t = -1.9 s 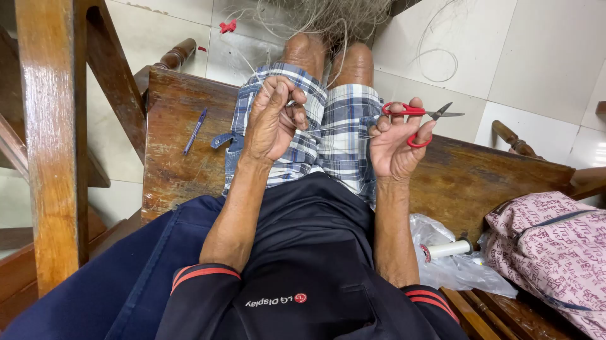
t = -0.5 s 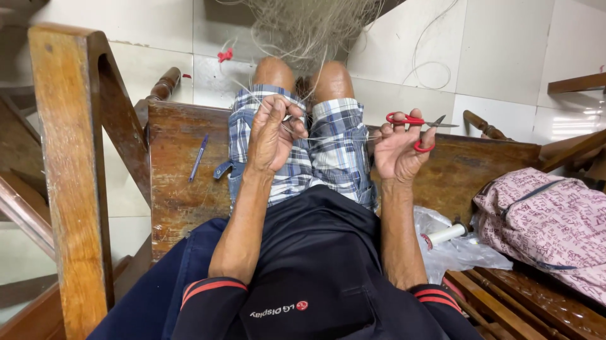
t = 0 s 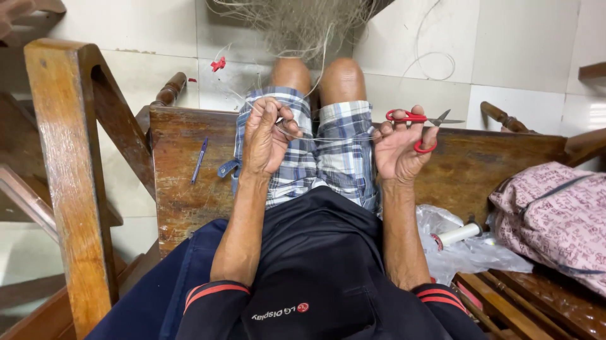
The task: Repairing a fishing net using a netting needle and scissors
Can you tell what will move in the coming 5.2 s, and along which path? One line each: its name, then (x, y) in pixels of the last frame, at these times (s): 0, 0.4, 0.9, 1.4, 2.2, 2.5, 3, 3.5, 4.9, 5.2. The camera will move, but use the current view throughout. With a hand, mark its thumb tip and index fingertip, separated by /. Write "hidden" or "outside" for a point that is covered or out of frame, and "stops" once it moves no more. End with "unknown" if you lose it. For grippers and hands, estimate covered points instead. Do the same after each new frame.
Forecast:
red-handled scissors: (431, 123) (435, 117) (450, 126) (458, 133) (424, 113) (427, 130) (413, 167) (416, 169) (410, 168) (410, 168)
blue netting needle: (200, 160) (200, 160) (200, 160) (200, 160) (200, 160) (200, 160) (200, 160) (206, 155) (271, 154) (290, 146)
clear fishing net line with red tie: (336, 139) (336, 139) (348, 170) (353, 165) (338, 160) (334, 160) (303, 114) (307, 109) (301, 137) (316, 146)
left hand: (271, 104)/(277, 104) (273, 105)/(278, 106) (300, 135)/(307, 135) (293, 132)/(300, 133) (294, 124)/(298, 122) (293, 121)/(298, 120) (302, 141)/(303, 144) (208, 158)/(197, 155) (277, 155)/(279, 151) (290, 139)/(294, 140)
right hand: (437, 129)/(417, 107) (445, 124)/(422, 101) (464, 139)/(439, 110) (474, 146)/(450, 114) (430, 122)/(403, 101) (427, 133)/(407, 117) (403, 176)/(418, 168) (411, 179)/(419, 173) (404, 128)/(374, 127) (383, 111)/(368, 113)

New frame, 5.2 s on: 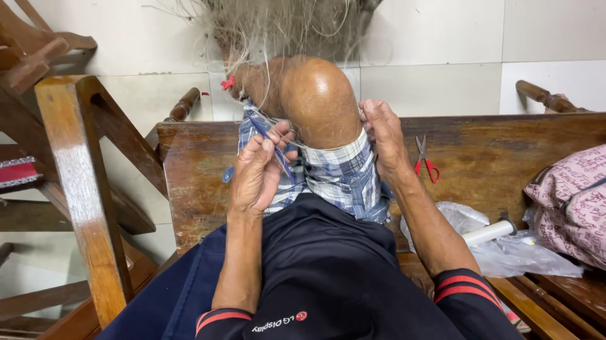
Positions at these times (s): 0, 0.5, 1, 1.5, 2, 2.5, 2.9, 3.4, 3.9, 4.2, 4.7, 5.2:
blue netting needle: (273, 148) (266, 156) (251, 165) (247, 162) (252, 159) (261, 162) (271, 160) (280, 158) (245, 142) (241, 145) (243, 135) (241, 135)
clear fishing net line with red tie: (317, 146) (322, 157) (299, 170) (298, 166) (297, 164) (309, 173) (323, 176) (334, 171) (321, 146) (320, 146) (319, 143) (317, 142)
left hand: (271, 142)/(276, 143) (264, 152)/(270, 151) (248, 162)/(255, 161) (242, 157)/(249, 156) (249, 154)/(256, 154) (259, 159)/(266, 159) (269, 157)/(276, 157) (277, 152)/(285, 153) (238, 138)/(249, 137) (233, 141)/(241, 140) (236, 129)/(245, 129) (234, 130)/(242, 130)
right hand: (369, 105)/(359, 108) (373, 123)/(377, 109) (339, 147)/(312, 133) (352, 148)/(344, 146) (343, 135)/(333, 130) (332, 134)/(326, 130) (350, 123)/(347, 125) (364, 114)/(361, 118) (363, 114)/(361, 115) (359, 113)/(357, 115) (359, 110)/(358, 112) (362, 108)/(350, 105)

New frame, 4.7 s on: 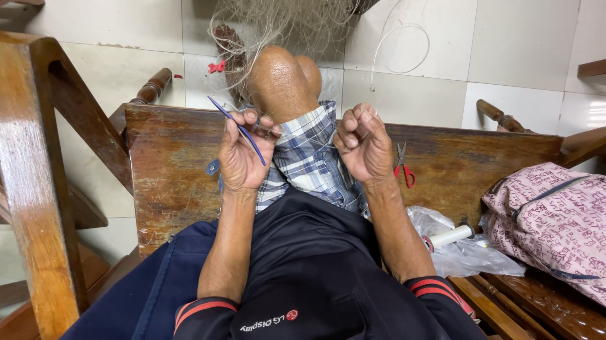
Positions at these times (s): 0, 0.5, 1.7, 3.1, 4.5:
blue netting needle: (239, 128) (236, 129) (245, 125) (253, 132) (243, 130)
clear fishing net line with red tie: (308, 142) (307, 141) (317, 139) (320, 143) (315, 147)
left hand: (231, 121)/(241, 122) (228, 122)/(237, 123) (238, 119)/(248, 121) (246, 126)/(256, 128) (235, 123)/(246, 125)
right hand: (363, 113)/(361, 116) (365, 111)/(354, 108) (373, 112)/(373, 110) (379, 114)/(370, 110) (397, 134)/(380, 121)

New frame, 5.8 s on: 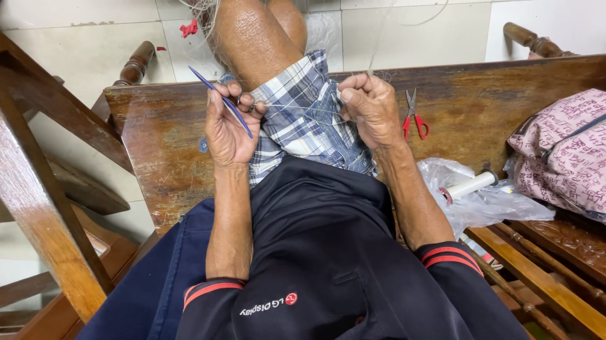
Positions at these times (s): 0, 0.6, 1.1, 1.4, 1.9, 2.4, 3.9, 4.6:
blue netting needle: (224, 99) (221, 100) (217, 100) (216, 98) (223, 102) (233, 96) (236, 89) (238, 78)
clear fishing net line with red tie: (301, 109) (305, 108) (301, 107) (301, 105) (317, 108) (320, 100) (298, 90) (291, 87)
left hand: (214, 94)/(225, 93) (211, 95)/(223, 93) (207, 93)/(217, 89) (204, 90)/(215, 87) (212, 95)/(224, 94) (225, 89)/(236, 89) (241, 83)/(242, 87) (244, 79)/(244, 81)
right hand: (342, 92)/(341, 84) (366, 84)/(366, 86) (361, 88)/(360, 88) (368, 83)/(364, 83) (395, 65)/(392, 66) (403, 62)/(388, 62) (366, 46)/(360, 45) (329, 36)/(324, 33)

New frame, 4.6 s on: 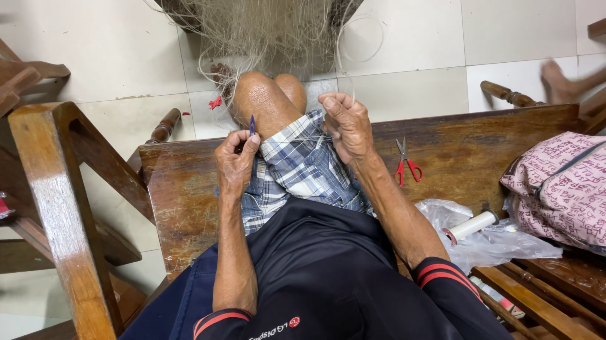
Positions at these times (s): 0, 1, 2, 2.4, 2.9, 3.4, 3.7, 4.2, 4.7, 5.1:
blue netting needle: (252, 134) (250, 131) (285, 97) (295, 85) (311, 83) (313, 88) (264, 74) (199, 95) (173, 92) (126, 91)
clear fishing net line with red tie: (295, 140) (296, 142) (312, 137) (311, 137) (315, 139) (316, 140) (300, 139) (291, 133) stops
left hand: (257, 135)/(256, 136) (253, 131)/(254, 130) (299, 89)/(301, 94) (308, 80)/(301, 88) (318, 86)/(317, 87) (318, 93)/(319, 91) (271, 69)/(275, 67) (202, 88)/(204, 83) (175, 86)/(177, 82) (129, 85)/(137, 89)
right hand: (325, 99)/(321, 97) (325, 104)/(322, 102) (321, 110)/(318, 107) (323, 114)/(316, 111) (329, 111)/(317, 108) (321, 112)/(321, 109) (329, 115)/(327, 114) (326, 116)/(326, 117) (324, 122)/(327, 124) (323, 122)/(326, 124)

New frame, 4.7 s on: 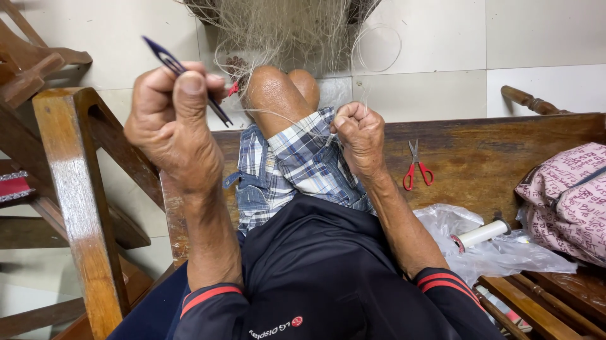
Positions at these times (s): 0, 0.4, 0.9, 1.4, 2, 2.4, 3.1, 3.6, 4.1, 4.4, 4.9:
blue netting needle: (187, 80) (141, 76) (124, 74) (136, 88) (116, 106) (109, 99) (262, 137) (273, 142) (263, 157) (259, 156) (276, 147)
clear fishing net line with red tie: (303, 129) (303, 131) (304, 130) (302, 137) (302, 138) (303, 136) (308, 134) (314, 147) (308, 156) (306, 155) (314, 151)
left hand: (189, 74)/(191, 70) (144, 70)/(152, 75) (132, 74)/(138, 76) (148, 90)/(156, 85) (133, 103)/(144, 98) (120, 98)/(130, 90) (270, 143)/(266, 150) (266, 136)/(276, 135) (257, 148)/(267, 148) (252, 146)/(262, 146) (270, 137)/(279, 139)
right hand: (336, 118)/(339, 121) (335, 119)/(337, 121) (338, 120)/(340, 123) (345, 124)/(349, 129) (345, 127)/(347, 128) (344, 126)/(346, 129) (344, 119)/(343, 120) (347, 112)/(344, 116) (340, 111)/(337, 114) (339, 111)/(337, 115) (345, 112)/(343, 114)

